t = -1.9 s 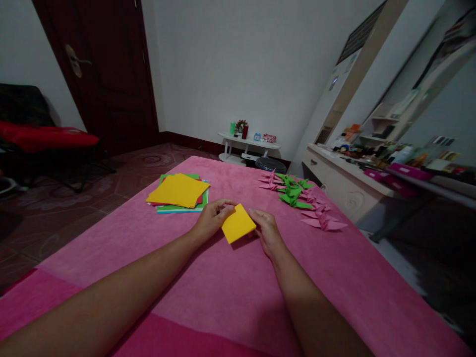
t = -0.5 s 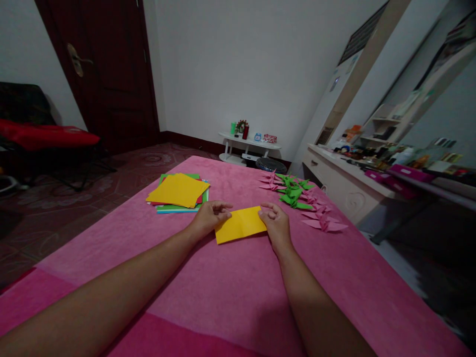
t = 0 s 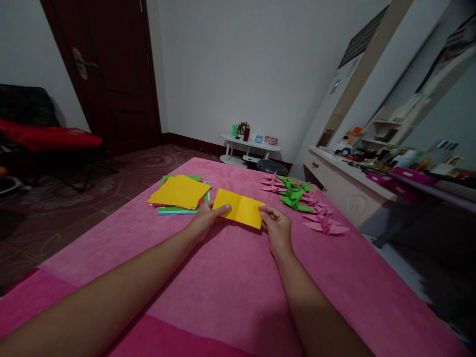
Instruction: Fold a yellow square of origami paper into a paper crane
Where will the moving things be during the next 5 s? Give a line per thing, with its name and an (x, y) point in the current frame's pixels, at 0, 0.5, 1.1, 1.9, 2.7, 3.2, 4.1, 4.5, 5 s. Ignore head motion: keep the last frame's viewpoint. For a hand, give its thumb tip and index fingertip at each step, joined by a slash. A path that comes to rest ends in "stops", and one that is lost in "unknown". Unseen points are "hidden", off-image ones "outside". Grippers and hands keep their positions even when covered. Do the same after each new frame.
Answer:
folded yellow origami paper: (239, 208) (229, 210) (237, 228) (235, 248) (233, 229) (236, 236) (229, 234) (235, 214) (240, 219)
left hand: (231, 206)/(230, 202) (231, 210)/(230, 210) (238, 217)/(235, 205) (237, 238)/(240, 230) (237, 215)/(234, 218) (239, 214)/(235, 219) (238, 209)/(220, 219) (240, 220)/(234, 206) (239, 215)/(231, 225)
right hand: (261, 211)/(261, 208) (267, 208)/(264, 203) (251, 215)/(253, 218) (245, 242)/(244, 235) (243, 215)/(244, 223) (244, 223)/(240, 224) (238, 223)/(241, 230) (247, 214)/(246, 217) (257, 209)/(257, 210)

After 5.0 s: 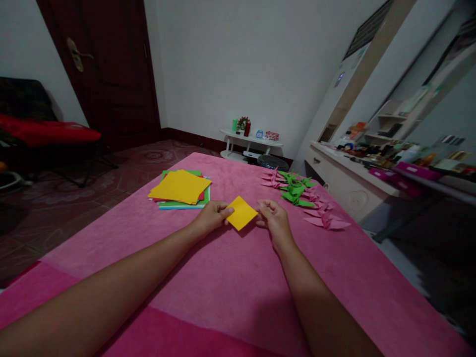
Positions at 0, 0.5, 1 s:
folded yellow origami paper: (241, 213) (244, 223) (248, 216)
left hand: (239, 210)/(231, 219) (233, 200)/(236, 204) (235, 202)/(238, 204)

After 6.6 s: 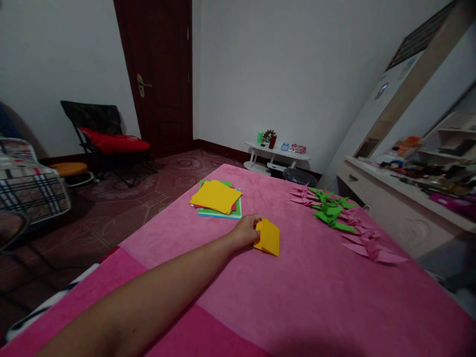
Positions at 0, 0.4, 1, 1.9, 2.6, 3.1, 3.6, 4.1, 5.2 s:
folded yellow origami paper: (268, 237) (268, 239) (266, 236) (265, 261) (263, 255) (261, 255) (261, 254) (262, 256) (258, 253)
left hand: (269, 239)/(271, 229) (267, 239)/(269, 228) (265, 234)/(266, 214) (251, 257)/(266, 255) (250, 276)/(265, 276) (257, 278)/(261, 282) (256, 277)/(262, 279) (254, 276)/(264, 276) (251, 284)/(253, 289)

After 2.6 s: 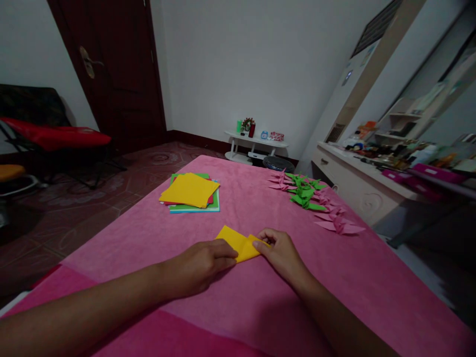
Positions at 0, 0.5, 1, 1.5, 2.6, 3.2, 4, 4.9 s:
folded yellow origami paper: (240, 245) (239, 245) (238, 244) (239, 246) (236, 244) (237, 244) (248, 246) (252, 250)
left hand: (227, 269)/(242, 267) (233, 270)/(238, 273) (233, 269)/(239, 270) (230, 269)/(241, 266) (228, 277)/(230, 281) (232, 276)/(244, 272) (248, 261)/(245, 260) (251, 259)/(262, 260)
right hand: (256, 242)/(257, 246) (255, 243)/(254, 246) (254, 241)/(255, 245) (253, 263)/(253, 263) (252, 246)/(252, 243) (251, 246)/(254, 242) (252, 245)/(255, 243) (266, 251)/(264, 248)

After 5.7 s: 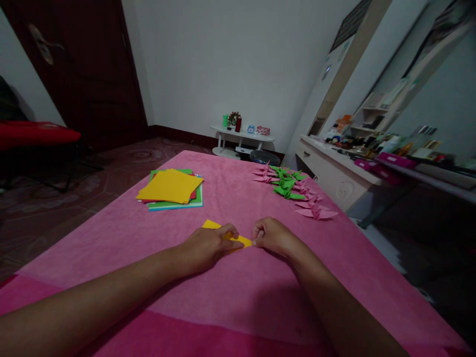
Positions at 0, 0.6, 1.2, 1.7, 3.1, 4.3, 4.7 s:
folded yellow origami paper: (235, 239) (228, 242) (230, 201) (230, 209) (222, 235) (227, 240) (226, 239)
left hand: (233, 251)/(246, 248) (228, 258)/(235, 222) (233, 209)/(233, 211) (224, 205)/(225, 225) (211, 259)/(219, 253) (216, 260)/(222, 263) (215, 259)/(225, 257)
right hand: (259, 244)/(254, 243) (235, 235)/(238, 234) (236, 210)/(240, 216) (238, 213)/(240, 226) (238, 247)/(229, 252) (241, 240)/(241, 239) (241, 236)/(243, 238)

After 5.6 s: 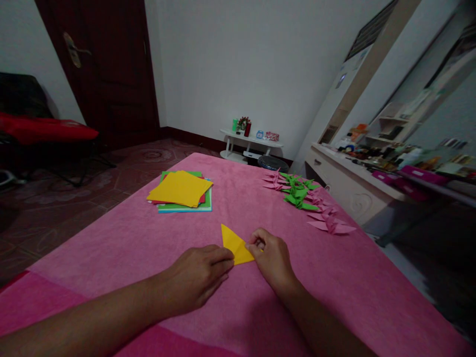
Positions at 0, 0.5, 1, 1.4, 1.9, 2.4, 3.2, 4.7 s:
folded yellow origami paper: (237, 248) (236, 248) (236, 248) (242, 252) (244, 252) (248, 253) (253, 253) (246, 260)
left hand: (227, 274)/(239, 270) (229, 273)/(240, 270) (235, 272)/(234, 272) (238, 258)/(243, 257) (237, 259)/(243, 258) (243, 262)/(249, 260) (250, 265)/(260, 264) (239, 258)/(267, 265)
right hand: (251, 245)/(252, 246) (250, 246)/(251, 247) (249, 246)/(251, 246) (249, 246)/(251, 246) (256, 254)/(254, 248) (264, 256)/(261, 252) (271, 258)/(269, 259) (273, 255)/(272, 260)

